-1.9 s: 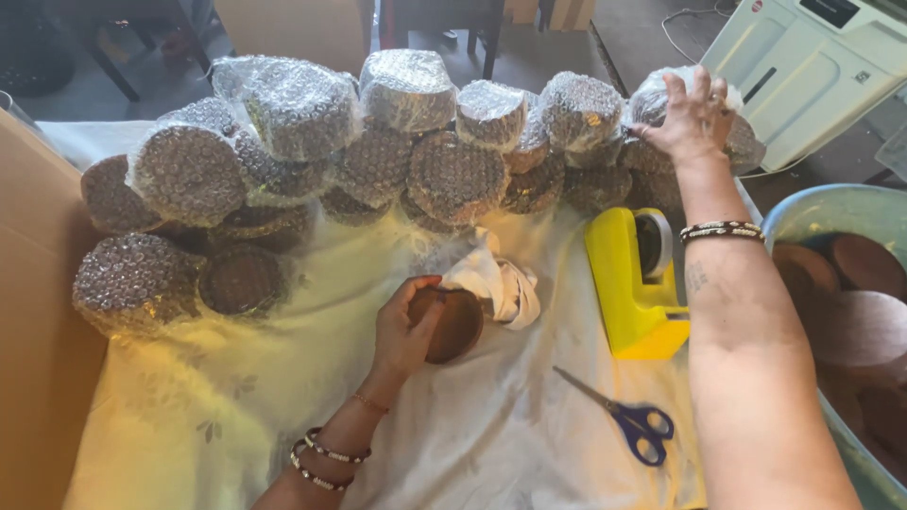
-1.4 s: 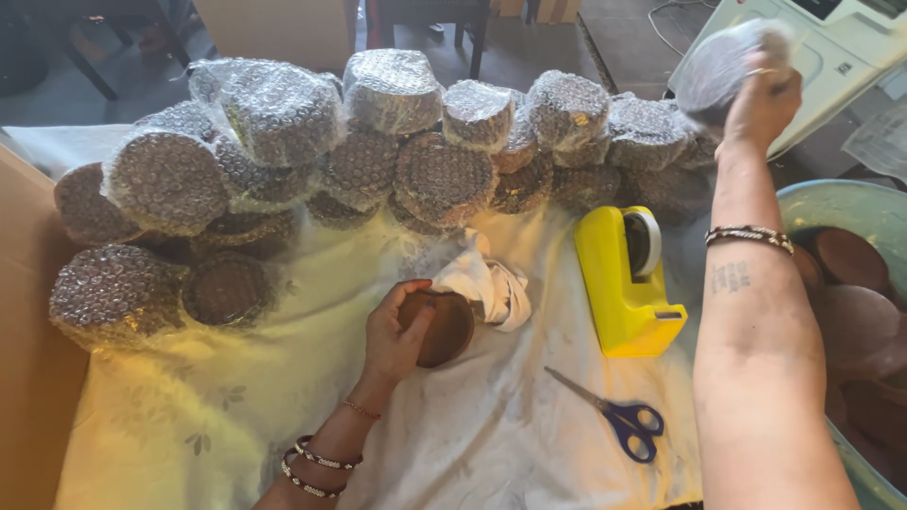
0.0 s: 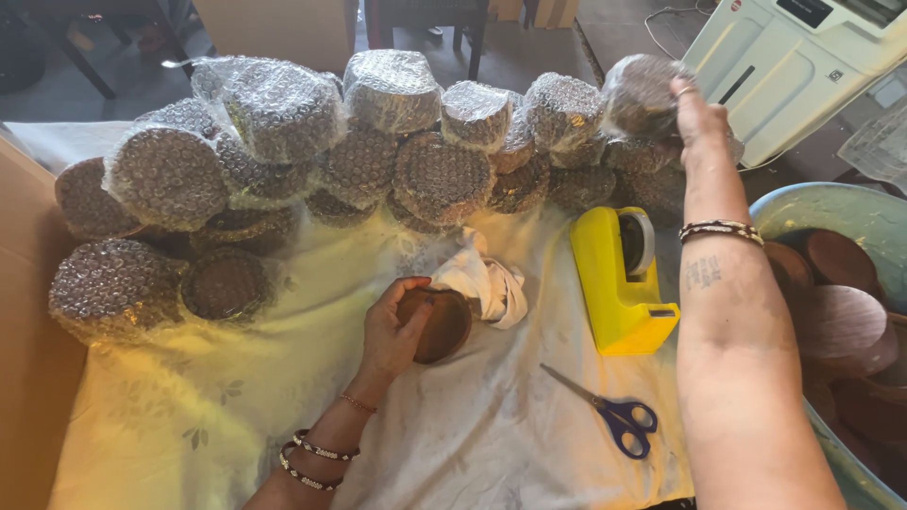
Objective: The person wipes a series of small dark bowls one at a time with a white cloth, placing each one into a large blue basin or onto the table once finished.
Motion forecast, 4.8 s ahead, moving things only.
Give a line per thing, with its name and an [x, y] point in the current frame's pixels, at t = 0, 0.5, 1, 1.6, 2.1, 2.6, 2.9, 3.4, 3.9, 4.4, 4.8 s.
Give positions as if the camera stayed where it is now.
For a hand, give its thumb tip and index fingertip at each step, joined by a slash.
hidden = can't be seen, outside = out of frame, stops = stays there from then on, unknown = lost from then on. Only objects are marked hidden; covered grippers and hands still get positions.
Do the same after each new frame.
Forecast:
white cloth: [483, 283] [483, 283] [483, 283] [420, 277] [456, 265] [463, 249] [441, 282] [457, 230] [434, 243] [450, 297] [413, 316]
small dark notched wooden bowl: [435, 324] [434, 322] [435, 322] [433, 324] [444, 314] [438, 296] [415, 290] [432, 292] [411, 288] [416, 300] [378, 276]
left hand: [428, 302]/[426, 284] [428, 300]/[426, 281] [420, 290]/[421, 272] [399, 275]/[400, 250] [427, 280]/[413, 246] [427, 286]/[447, 266] [413, 276]/[416, 247] [429, 287]/[419, 242] [403, 277]/[389, 234] [398, 280]/[419, 254] [344, 261]/[379, 246]
right hand: [674, 84]/[680, 110] [672, 90]/[699, 85] [494, 247]/[500, 220] [442, 293]/[435, 264] [462, 284]/[461, 264] [480, 282]/[485, 231] [451, 283]/[445, 260] [449, 307]/[439, 265] [419, 334]/[420, 310] [454, 266]/[462, 258] [404, 305]/[428, 247]

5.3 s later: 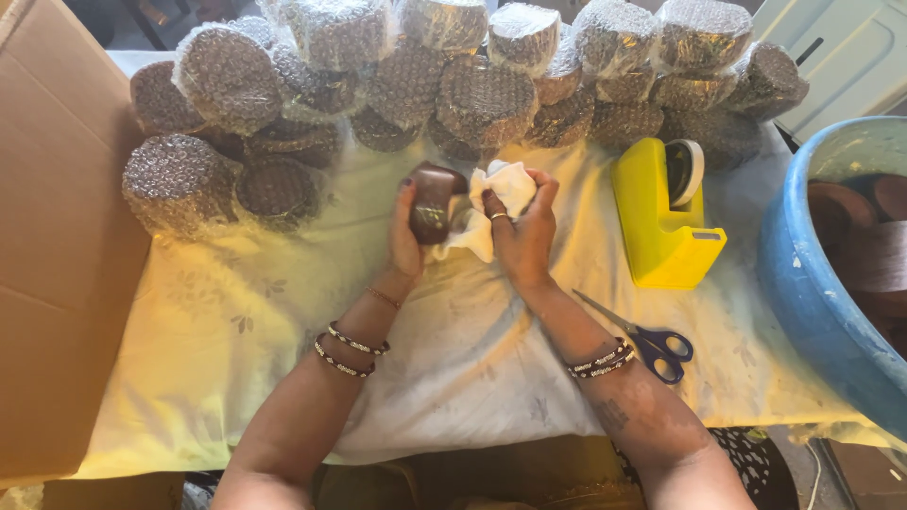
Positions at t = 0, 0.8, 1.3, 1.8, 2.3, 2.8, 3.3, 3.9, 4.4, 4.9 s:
white cloth: [493, 203] [486, 221] [538, 186] [568, 174] stops
small dark notched wooden bowl: [435, 203] [463, 212] [458, 216] [468, 228] [501, 227] [475, 231] [474, 227] [468, 232] [472, 233] [487, 237]
brown notched wooden bowl: [879, 259] [879, 259] [879, 259] [879, 259] [879, 259] [879, 259] [879, 259] [901, 260] outside [599, 288]
left hand: [406, 185]/[435, 175] [452, 195]/[461, 167] [426, 186]/[452, 173] [485, 217]/[483, 182] [488, 230]/[499, 202] [454, 206]/[452, 183] [444, 189]/[455, 194] [438, 193]/[450, 199] [446, 199]/[455, 199] [479, 213]/[481, 193]
right hand: [485, 195]/[518, 170] [489, 229]/[474, 200] [575, 177]/[575, 160] [451, 252]/[467, 188] [451, 275]/[470, 197] [423, 261]/[436, 203] [624, 197]/[630, 150] [842, 288]/[867, 218] outside [643, 288]/[582, 279]

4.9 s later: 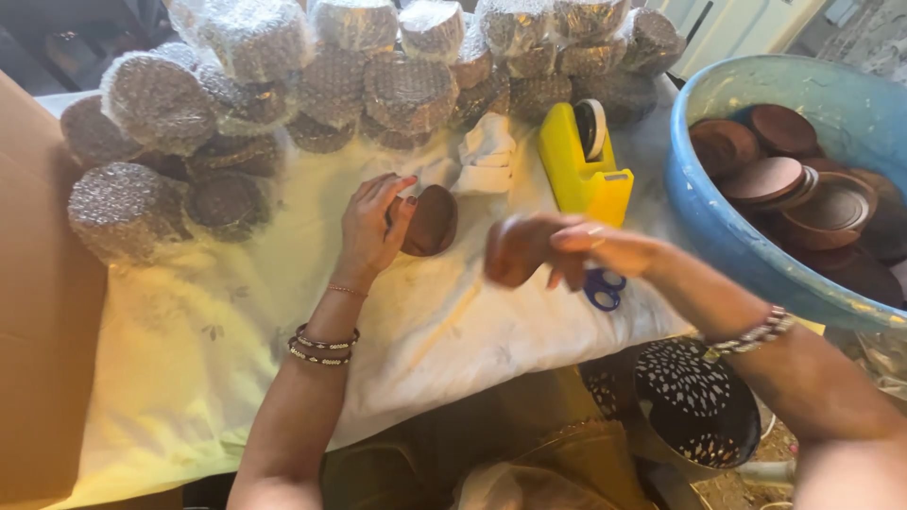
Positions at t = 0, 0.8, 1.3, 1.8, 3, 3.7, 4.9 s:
brown notched wooden bowl: [527, 248] [501, 283] stops
brown notched wooden bowl: [829, 208] [829, 208] [824, 226] [825, 192] [415, 182] [418, 167] [450, 156]
round brown wooden disc: hidden hidden hidden hidden [406, 196] [400, 183] [273, 120]
left hand: [412, 198]/[411, 180] [403, 192]/[407, 180] [405, 194]/[409, 184] [410, 198]/[412, 184] [435, 215]/[396, 158] [378, 176]/[388, 173] [247, 124]/[236, 127]
right hand: [559, 238]/[513, 244] [583, 198]/[576, 201] [829, 191]/[858, 197] [820, 176]/[843, 168] [429, 181]/[429, 135] [414, 208]/[460, 142] [430, 168]/[459, 137]

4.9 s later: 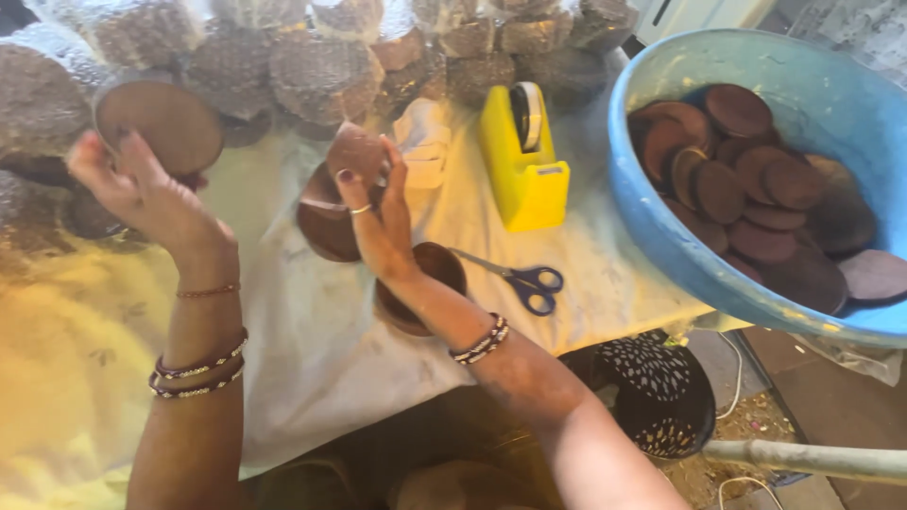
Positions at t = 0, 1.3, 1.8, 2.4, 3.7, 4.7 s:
small dark notched wooden bowl: [332, 228] [332, 228] [332, 228] [332, 228] [332, 228] [349, 238]
brown notched wooden bowl: [421, 289] [420, 294] [265, 312] [267, 326] outside [60, 385]
brown notched wooden bowl: [354, 167] [377, 146] [304, 222] [261, 298] outside outside
left hand: [123, 135]/[113, 139] [389, 288]/[376, 253] [208, 320]/[201, 291] [237, 318]/[220, 293] outside [348, 217]/[329, 186]
right hand: [348, 176]/[385, 137] [395, 162]/[417, 111] [306, 281]/[343, 173] [273, 338]/[250, 240] [280, 287]/[282, 272] [356, 196]/[362, 187]

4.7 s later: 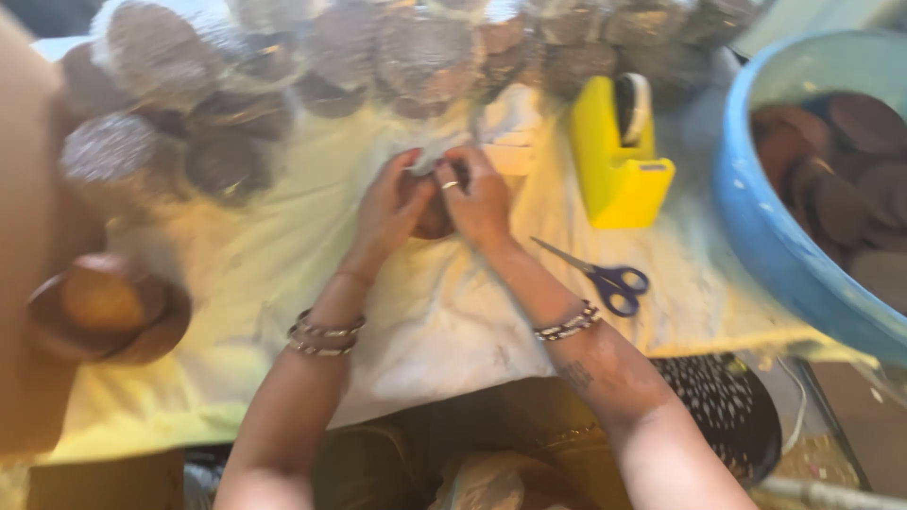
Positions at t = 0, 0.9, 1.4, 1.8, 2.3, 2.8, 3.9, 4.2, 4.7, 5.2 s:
small reddish-brown wooden coaster: hidden hidden hidden hidden [900, 246] outside [433, 196] stops
pale-rimmed wooden coaster: hidden [811, 181] [811, 181] [811, 181] [811, 181] [811, 181] [811, 181] [831, 176] [872, 165] outside
left hand: [431, 185]/[415, 153] [401, 166]/[406, 155] stops
right hand: [442, 165]/[448, 158] [817, 78]/[813, 76] [879, 205]/outside outside [890, 238]/outside outside [495, 186]/[501, 172] [684, 88]/[697, 82] [777, 205]/[801, 136] outside

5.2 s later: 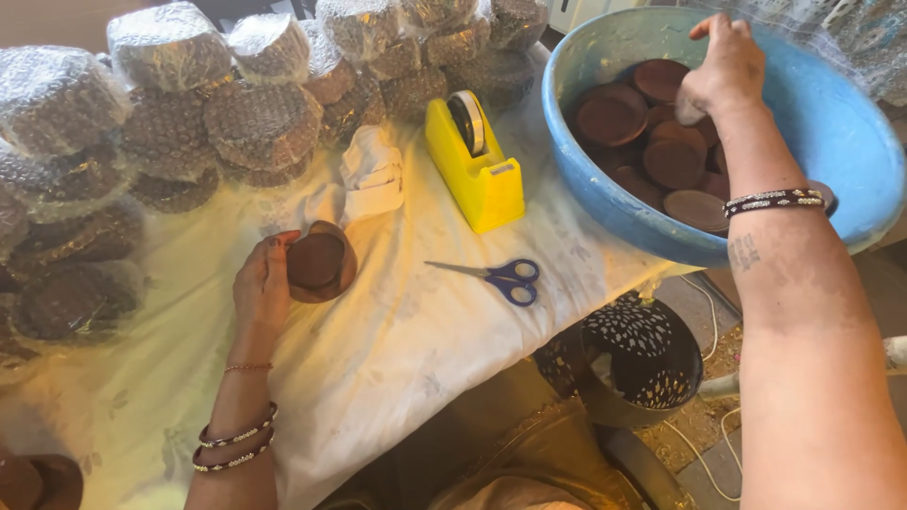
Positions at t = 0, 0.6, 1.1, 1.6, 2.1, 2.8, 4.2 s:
pale-rimmed wooden coaster: [690, 103] [637, 101] [663, 124] [663, 124] hidden hidden hidden
dark patterned wooden coaster: [673, 163] [673, 163] [668, 163] [684, 55] [644, 99] stops
left hand: [276, 241]/[293, 237] [273, 240]/[290, 236] [278, 241]/[294, 238] [280, 242]/[295, 237] [281, 241]/[296, 237] [285, 242]/[299, 238] [296, 234]/[307, 231]
right hand: [698, 84]/[702, 37] [647, 86]/[644, 68] [654, 166]/[685, 143] [707, 34]/[717, 35] [658, 160]/[683, 114] [692, 139]/[696, 112] [678, 143]/[689, 115]

